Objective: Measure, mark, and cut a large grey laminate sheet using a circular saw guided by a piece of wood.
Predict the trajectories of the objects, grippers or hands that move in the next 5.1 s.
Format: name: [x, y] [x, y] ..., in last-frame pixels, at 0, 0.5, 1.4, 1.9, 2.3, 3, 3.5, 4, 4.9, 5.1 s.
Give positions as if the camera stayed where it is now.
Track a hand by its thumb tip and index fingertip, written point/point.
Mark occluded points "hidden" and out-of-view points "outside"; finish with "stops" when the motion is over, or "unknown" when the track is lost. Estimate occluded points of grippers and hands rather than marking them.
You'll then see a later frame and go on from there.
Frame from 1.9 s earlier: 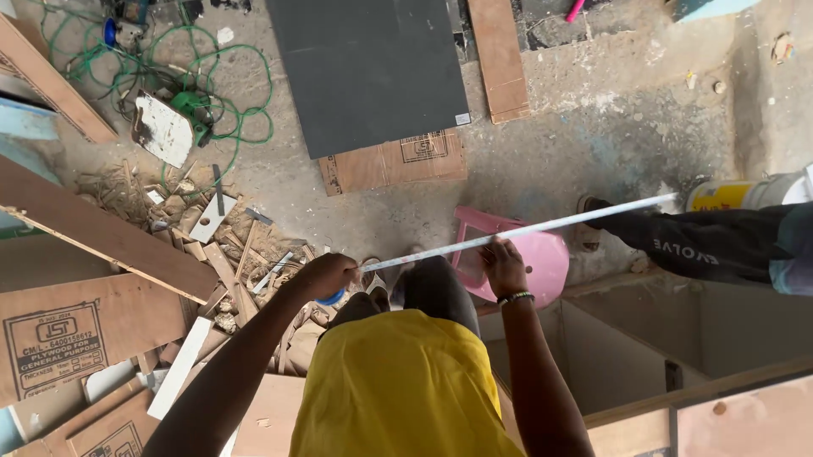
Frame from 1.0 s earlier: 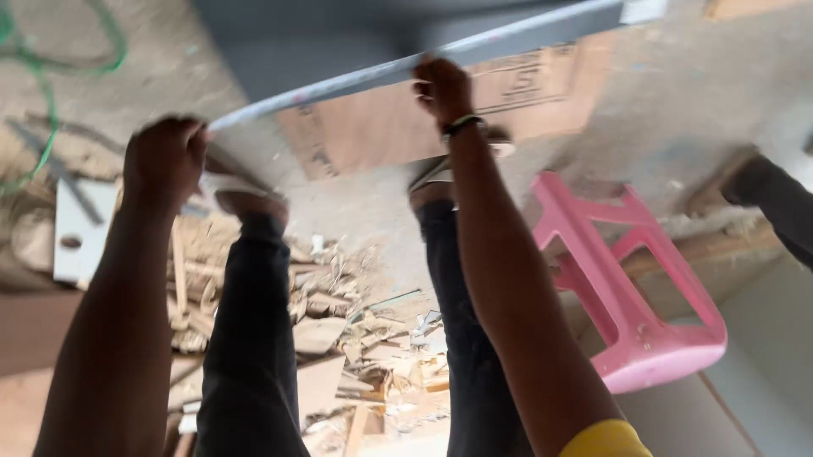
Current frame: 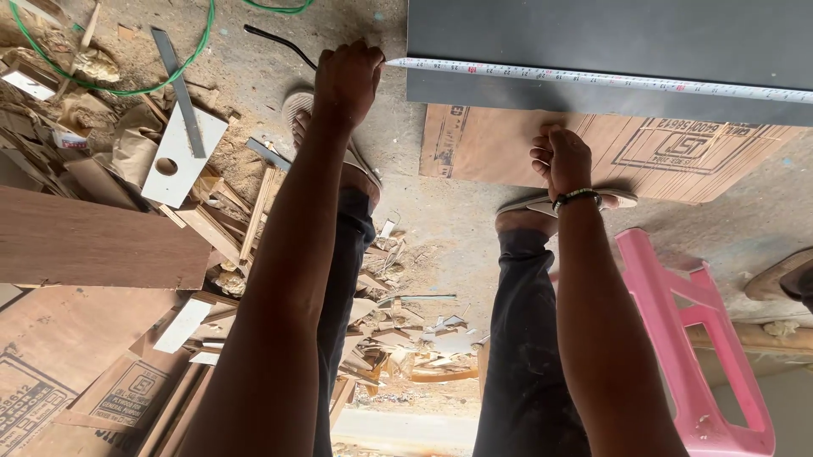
blue tape measure: [379, 63] [375, 155] outside outside outside outside outside outside outside outside
left hand: [377, 64]/[375, 63] [397, 149]/[395, 150] outside outside outside outside outside outside outside outside
right hand: [554, 128]/[543, 129] [609, 139]/[579, 133] outside outside outside outside outside outside outside outside

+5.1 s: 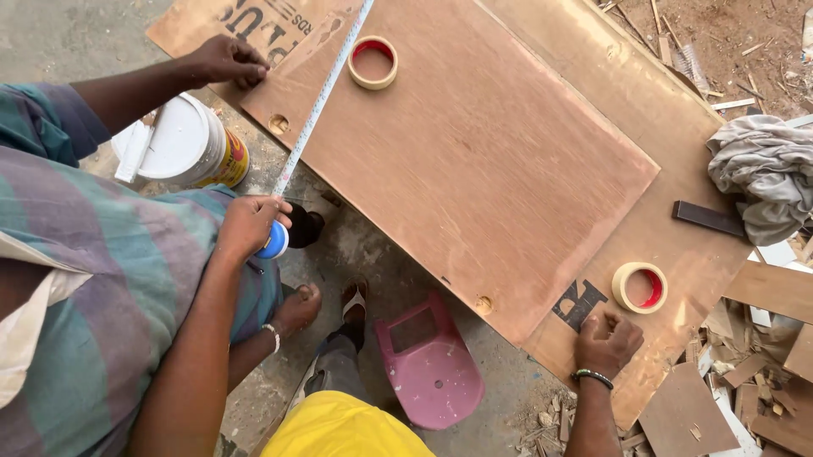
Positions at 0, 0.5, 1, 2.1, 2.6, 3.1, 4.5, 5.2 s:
blue tape measure: [272, 239] [209, 226] [200, 213] [312, 370] outside outside outside outside
left hand: [278, 195]/[288, 209] [221, 186]/[231, 201] [213, 176]/[220, 195] [337, 330]/[341, 351] outside outside outside outside
right hand: [594, 319]/[608, 318] [596, 323]/[611, 322] [606, 327]/[618, 330] [530, 453]/[519, 439] outside outside outside outside

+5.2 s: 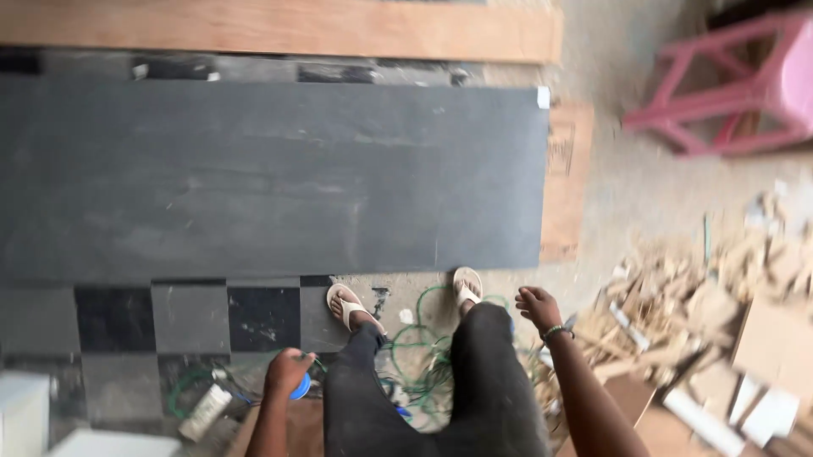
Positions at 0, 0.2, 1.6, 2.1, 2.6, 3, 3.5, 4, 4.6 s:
blue tape measure: [299, 385] [268, 349] hidden hidden [311, 256] [403, 252] [438, 265] [392, 267] [414, 270]
large grey laminate sheet: [273, 178] [273, 178] [410, 173] [412, 178] [410, 175] [446, 185] stops
left hand: [315, 355]/[298, 353] [280, 320]/[272, 329] unknown
right hand: [521, 289]/[516, 289] [479, 295]/[478, 301] [495, 273]/[489, 277] [510, 279]/[508, 281] [498, 271]/[501, 273] [427, 256]/[423, 251] [447, 269]/[448, 268] [554, 279]/[552, 273] [504, 258]/[501, 256]

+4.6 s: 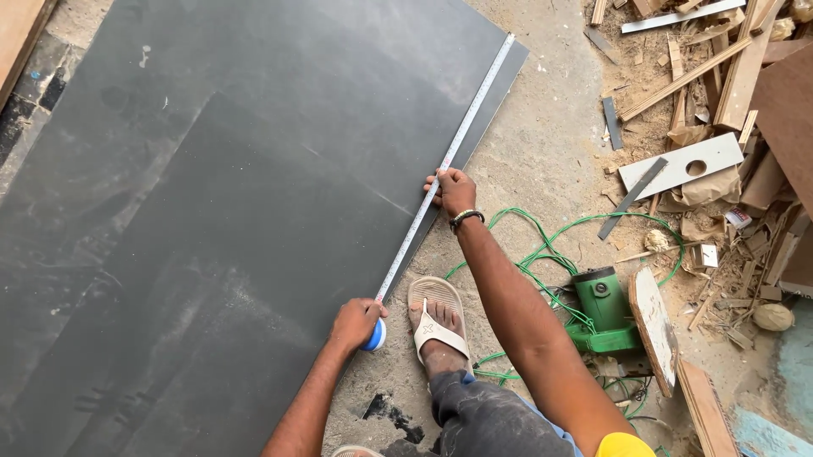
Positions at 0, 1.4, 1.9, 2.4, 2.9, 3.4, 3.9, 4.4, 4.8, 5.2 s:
blue tape measure: [373, 334] [364, 323] [357, 322] [365, 314] [348, 319] [348, 321] [349, 323] [351, 324] [331, 312] [215, 297]
pink pencil: hidden hidden hidden hidden [409, 200] [413, 205] [415, 206] [416, 206] [463, 155] [563, 162]
left hand: [376, 306]/[383, 313] [364, 295]/[361, 298] [354, 295]/[348, 301] [357, 293]/[351, 297] [346, 302]/[338, 304] [347, 305]/[338, 308] [347, 306]/[339, 308] [348, 305]/[341, 308] [328, 285]/[327, 287] [217, 260]/[223, 268]
right hand: [443, 169]/[437, 171] [463, 160]/[466, 159] [588, 160]/[595, 149] unknown

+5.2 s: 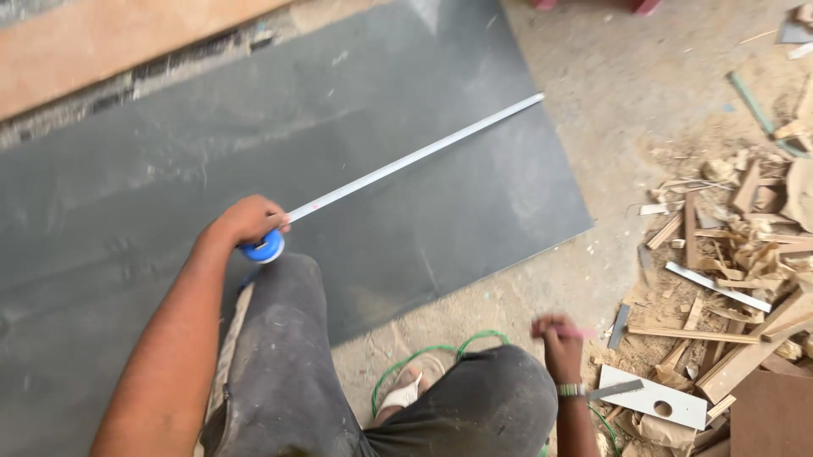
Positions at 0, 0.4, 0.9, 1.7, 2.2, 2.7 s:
blue tape measure: [263, 246] [242, 164] [238, 135] [231, 113] [223, 115] [223, 116]
pink pencil: [569, 333] [581, 434] [459, 133] [337, 62] [326, 64] [325, 66]
left hand: [285, 223]/[283, 230] [254, 140]/[253, 148] [249, 113]/[246, 114] [237, 104]/[240, 100] [232, 110]/[236, 105] [231, 111]/[236, 106]
right hand: [545, 326]/[540, 325] [558, 401]/[556, 396] [446, 143]/[443, 159] [322, 66]/[322, 61] [312, 65]/[311, 62] [313, 67]/[312, 64]

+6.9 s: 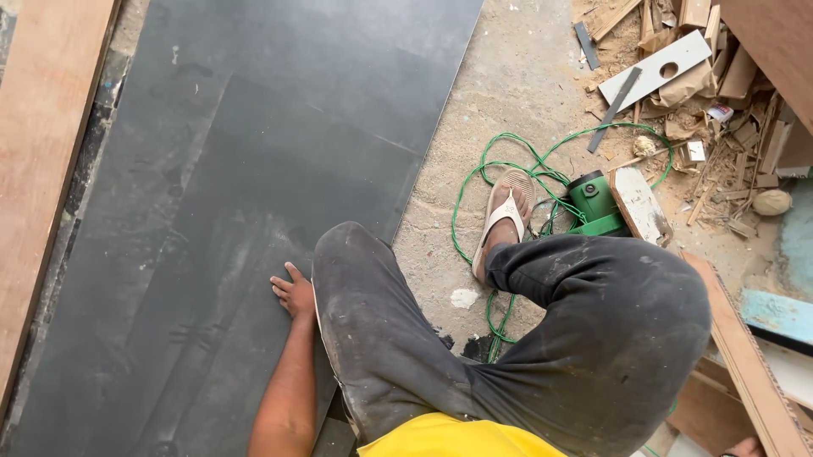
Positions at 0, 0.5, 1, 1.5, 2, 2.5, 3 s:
plywood strip with printed edge: hidden hidden [486, 47] [249, 189] [268, 180] stops
green circular saw: [612, 207] [612, 207] [612, 207] [612, 207] [612, 207] [612, 207] [615, 227]
left hand: [312, 274]/[282, 262] [309, 271]/[268, 265] [290, 264]/[257, 273] [281, 278]/[257, 282] [298, 281]/[273, 284] [296, 276]/[271, 282] [314, 299]/[272, 278]

